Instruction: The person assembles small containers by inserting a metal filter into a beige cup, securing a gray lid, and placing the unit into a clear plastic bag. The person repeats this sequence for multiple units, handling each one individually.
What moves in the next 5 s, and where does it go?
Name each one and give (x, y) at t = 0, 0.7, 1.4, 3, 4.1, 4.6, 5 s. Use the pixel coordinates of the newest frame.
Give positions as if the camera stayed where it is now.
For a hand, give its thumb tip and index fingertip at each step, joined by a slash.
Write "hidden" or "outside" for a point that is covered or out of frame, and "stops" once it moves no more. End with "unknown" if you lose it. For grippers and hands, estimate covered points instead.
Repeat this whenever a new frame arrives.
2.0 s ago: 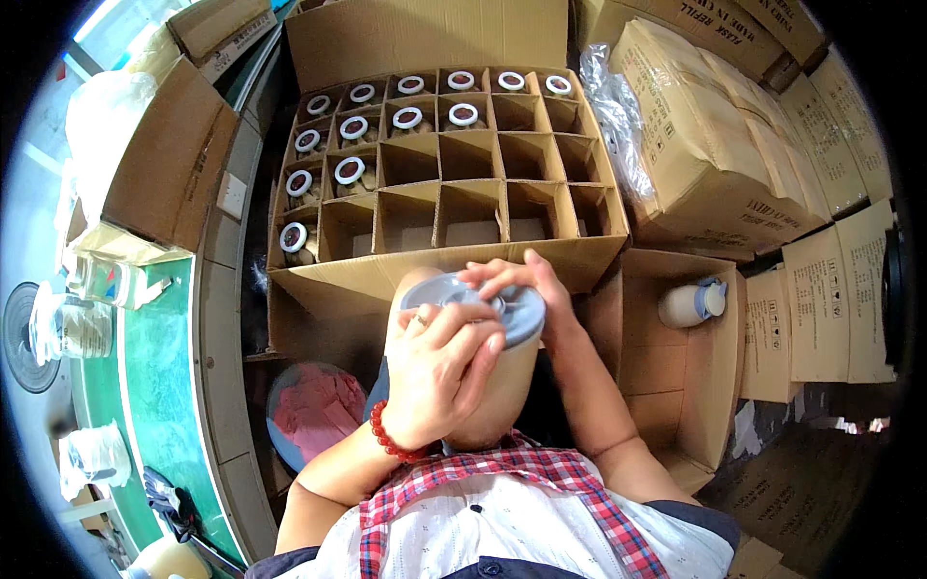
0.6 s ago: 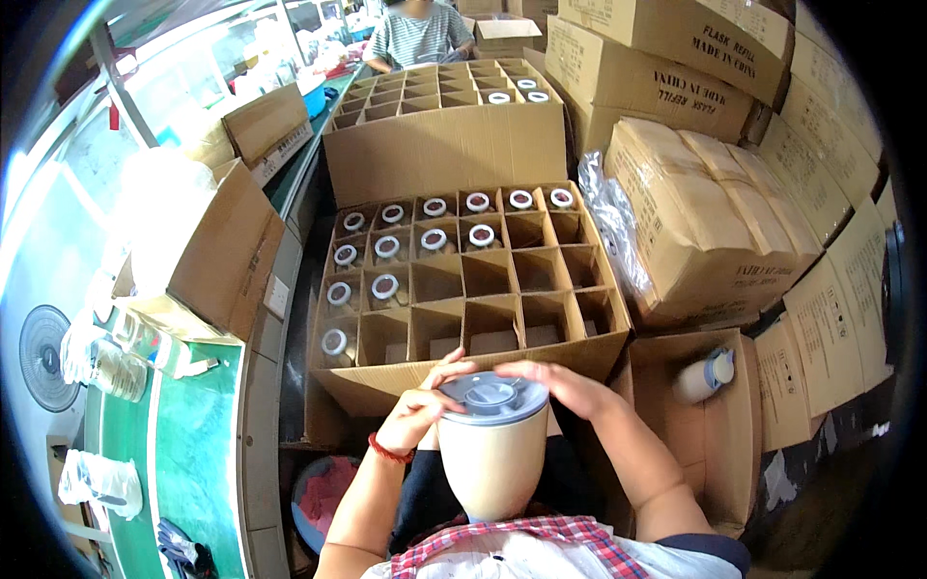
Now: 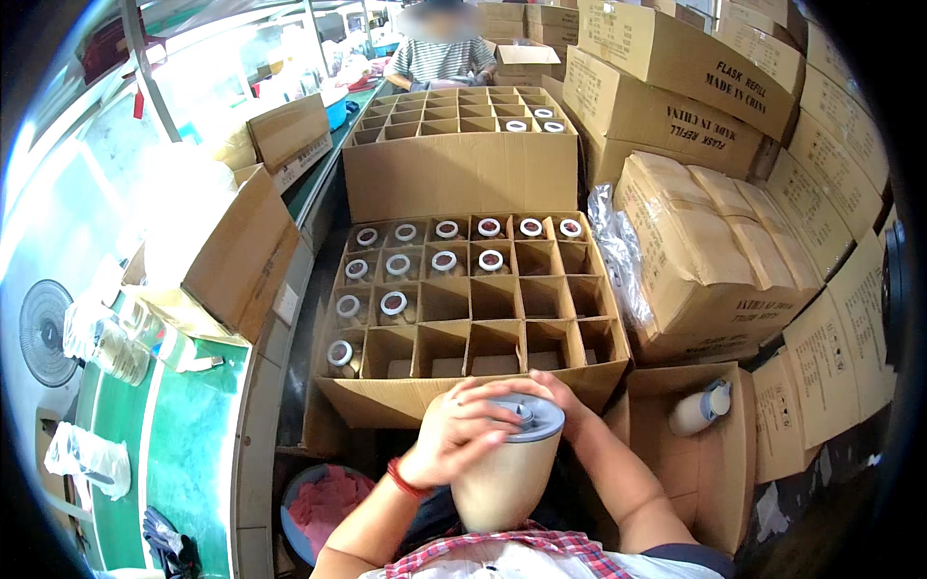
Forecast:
beige flask jug with gray handle: (505, 475) (491, 478) (479, 479) (514, 503) (491, 457) (480, 464) (480, 464)
round gray screw lid: (514, 417) (494, 417) (481, 420) (537, 461) (510, 386) (492, 395) (492, 395)
clear plastic bag: hidden hidden hidden hidden hidden (613, 257) (608, 275)
left hand: (504, 438)/(513, 432) (447, 422)/(466, 431) (422, 419)/(442, 429) (491, 422)/(499, 402) (437, 449)/(444, 453) (387, 411)/(400, 413) (503, 343)/(507, 343)
right hand: (532, 366)/(491, 385) (546, 389)/(505, 391) (540, 405)/(515, 398) (540, 467)/(538, 445) (616, 358)/(620, 365) (626, 308)/(631, 308) (620, 300)/(620, 306)

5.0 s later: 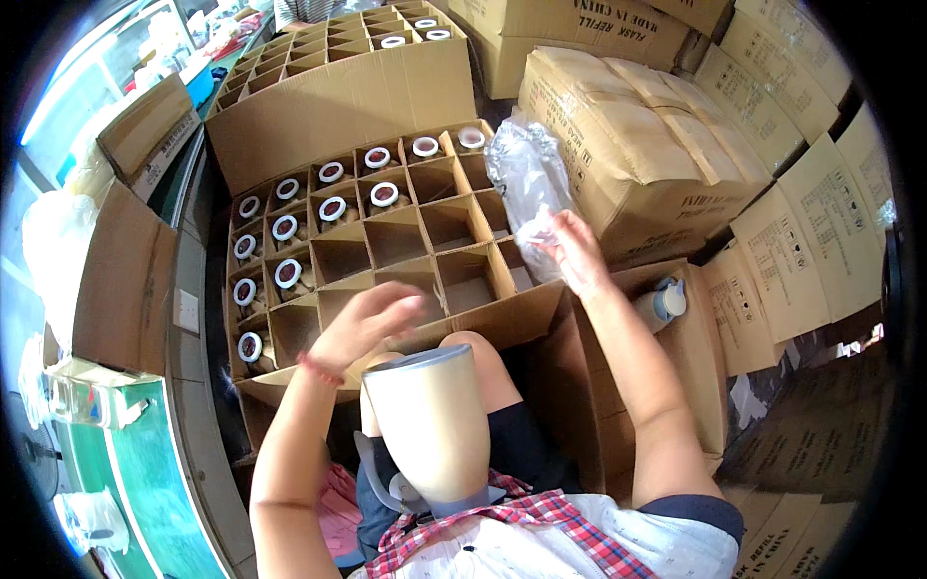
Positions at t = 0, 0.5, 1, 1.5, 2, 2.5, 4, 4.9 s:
beige flask jug with gray handle: (430, 431) (430, 431) (430, 431) (430, 431) (399, 426) (380, 386) (99, 546) (99, 546)
round gray screw lid: (417, 359) (417, 359) (417, 359) (417, 359) (397, 348) hidden hidden hidden
clear plastic bag: (529, 188) (475, 206) (409, 303) (428, 418) (393, 412) (374, 387) (99, 546) (99, 546)
beige flask jug with gray handle: (659, 307) (659, 307) (659, 307) (659, 307) (645, 318) (639, 340) (407, 489) (396, 441)
round gray screw lid: hidden hidden hidden hidden hidden hidden (397, 406) (412, 387)
left hand: (412, 298)/(420, 293) (439, 262)/(445, 263) (347, 403)/(349, 394) (392, 541)/(393, 536) (386, 510)/(388, 486) (373, 499)/(370, 483) (378, 431)/(383, 409) (534, 478)/(517, 372)
right hand: (549, 216)/(549, 222) (488, 259)/(498, 233) (484, 377)/(486, 374) (534, 486)/(530, 484) (657, 305)/(681, 298) (637, 332)/(647, 308) (492, 412)/(487, 372) (359, 323)/(352, 332)

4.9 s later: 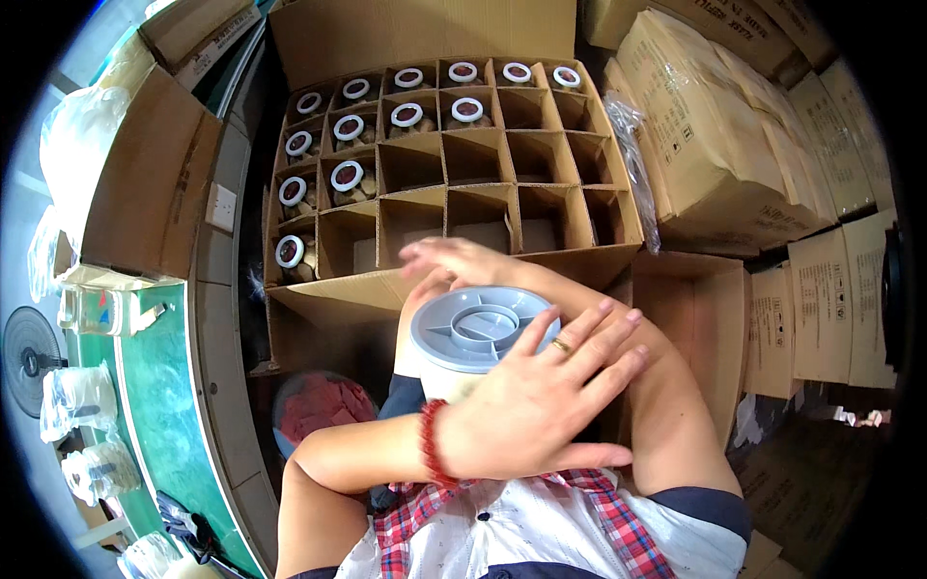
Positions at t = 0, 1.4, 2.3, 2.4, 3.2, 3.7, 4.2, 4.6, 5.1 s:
beige flask jug with gray handle: (461, 388) (491, 383) (489, 374) (485, 356) stops
round gray screw lid: (484, 327) (491, 316) (490, 299) (477, 276) (409, 227) (414, 215) (456, 171) (425, 168) (434, 183)
left hand: (606, 456)/(614, 338) (445, 335)/(460, 267) (470, 341)/(462, 277) (454, 311)/(438, 267) (379, 239)/(370, 244) (386, 223)/(380, 238) (435, 185)/(419, 198) (415, 192)/(423, 176) (424, 186)/(441, 187)
right hand: (426, 241)/(413, 250) (501, 234)/(458, 238) (517, 219)/(469, 240) (507, 199)/(461, 217) (429, 276)/(427, 174) (454, 241)/(453, 144) (468, 197)/(476, 133) (560, 83)/(569, 74) (561, 93)/(566, 88)

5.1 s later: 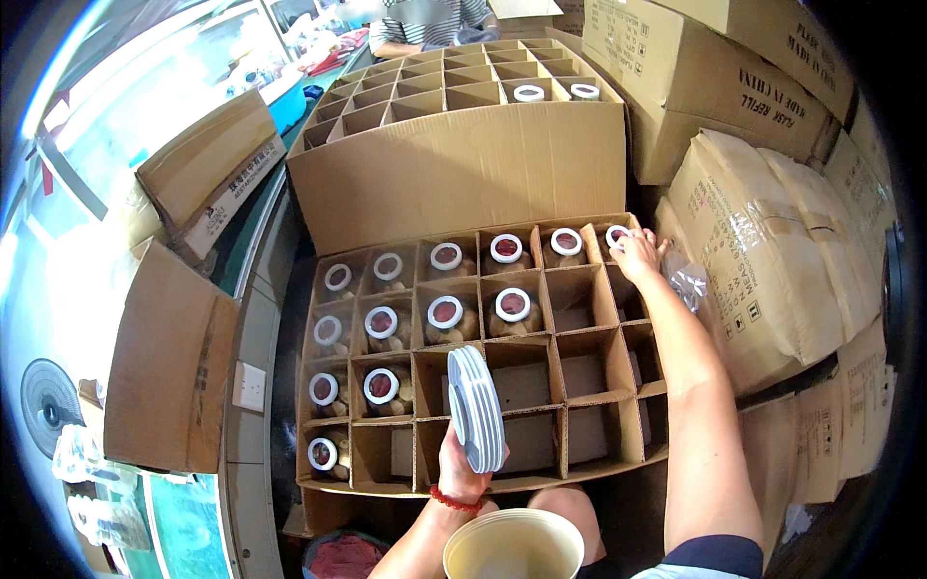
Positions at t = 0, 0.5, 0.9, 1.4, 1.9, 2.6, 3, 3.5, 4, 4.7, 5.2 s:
round gray screw lid: (475, 408) (418, 401) (412, 383) (367, 423) (373, 410) (362, 419) (328, 446) (307, 496) (341, 519) (367, 494) (437, 478)
silver glass flask liner: (618, 239) (630, 224) (544, 437) (491, 459) (493, 425) (515, 444) (525, 482) (513, 549) (499, 563) (504, 565) (503, 573)
left hand: (464, 412)/(483, 413) (459, 398)/(498, 382) (466, 389)/(501, 364) (420, 406)/(480, 390) (425, 404)/(467, 387) (400, 430)/(452, 393) (365, 461)/(401, 428) (347, 507)/(372, 483) (342, 529)/(349, 507) (356, 532)/(346, 506) (401, 518)/(389, 490)
right hand: (614, 254)/(619, 245) (638, 215)/(640, 205) (577, 438)/(584, 417) (496, 526)/(454, 523) (561, 411)/(562, 355) (567, 364)/(539, 366) (570, 435)/(551, 394) (540, 560)/(524, 501) outside/(524, 540) outside/(511, 545) (532, 478)/(496, 424)

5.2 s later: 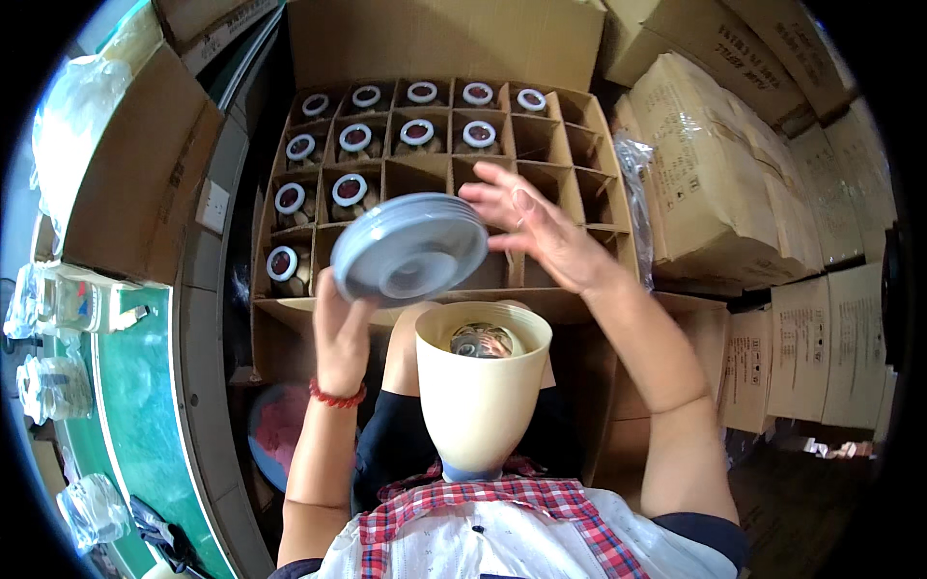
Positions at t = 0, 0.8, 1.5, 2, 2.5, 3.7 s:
beige flask jug with gray handle: (481, 391) (478, 408) (477, 419) (483, 429) (484, 423) (475, 419)
round gray screw lid: (410, 249) (488, 342) (479, 360) (495, 372) (496, 364) (499, 362)
left hand: (370, 298)/(360, 265) (427, 335)/(453, 348) (442, 375)/(461, 364) (490, 406)/(498, 398) (491, 401)/(495, 393) (478, 394)/(485, 387)
right hand: (519, 202)/(476, 180) (543, 362)/(527, 354) (517, 377)/(504, 369) (556, 339)/(506, 338) (505, 317)/(460, 335) (497, 304)/(452, 325)

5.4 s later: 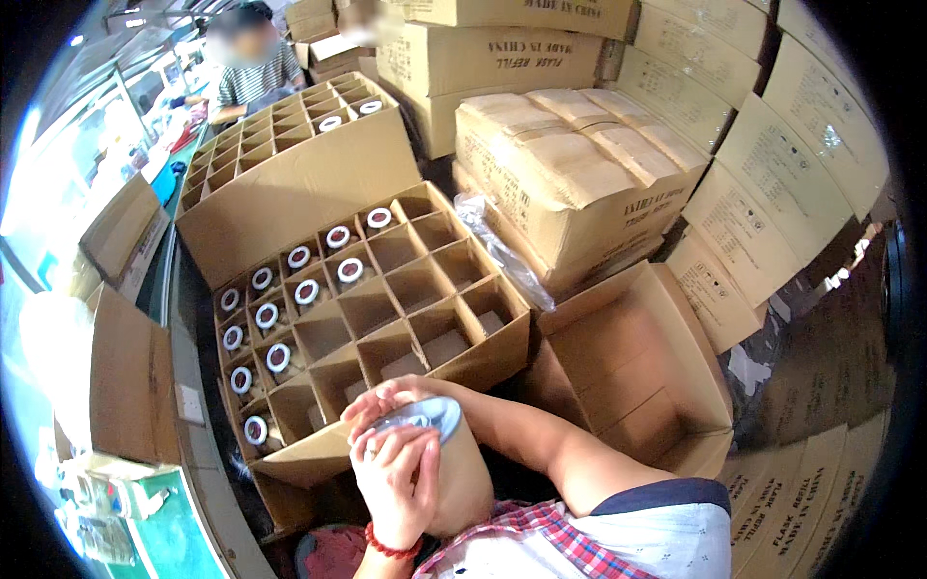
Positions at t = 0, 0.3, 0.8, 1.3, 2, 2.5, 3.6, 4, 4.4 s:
beige flask jug with gray handle: (452, 478) (432, 495) (436, 470) (432, 491) (430, 480) (433, 476) (458, 463) (499, 447) (503, 440)
round gray screw lid: (413, 426) (398, 448) (405, 426) (413, 449) (408, 425) (400, 433) (459, 399) (521, 363) hidden
left hand: (432, 446)/(433, 438) (358, 476)/(378, 468) (422, 449)/(421, 438) (385, 487)/(403, 477) (362, 449)/(387, 437) (423, 465)/(409, 456) (432, 483)/(364, 450) (482, 543)/(430, 504) (442, 492)/(412, 464)
right hand: (384, 399)/(343, 419) (390, 419)/(377, 403) (367, 413)/(352, 440) (386, 418)/(378, 430) (397, 375)/(393, 392) (383, 403)/(363, 424) (439, 414)/(407, 390) (553, 359)/(531, 366) (592, 386)/(564, 380)

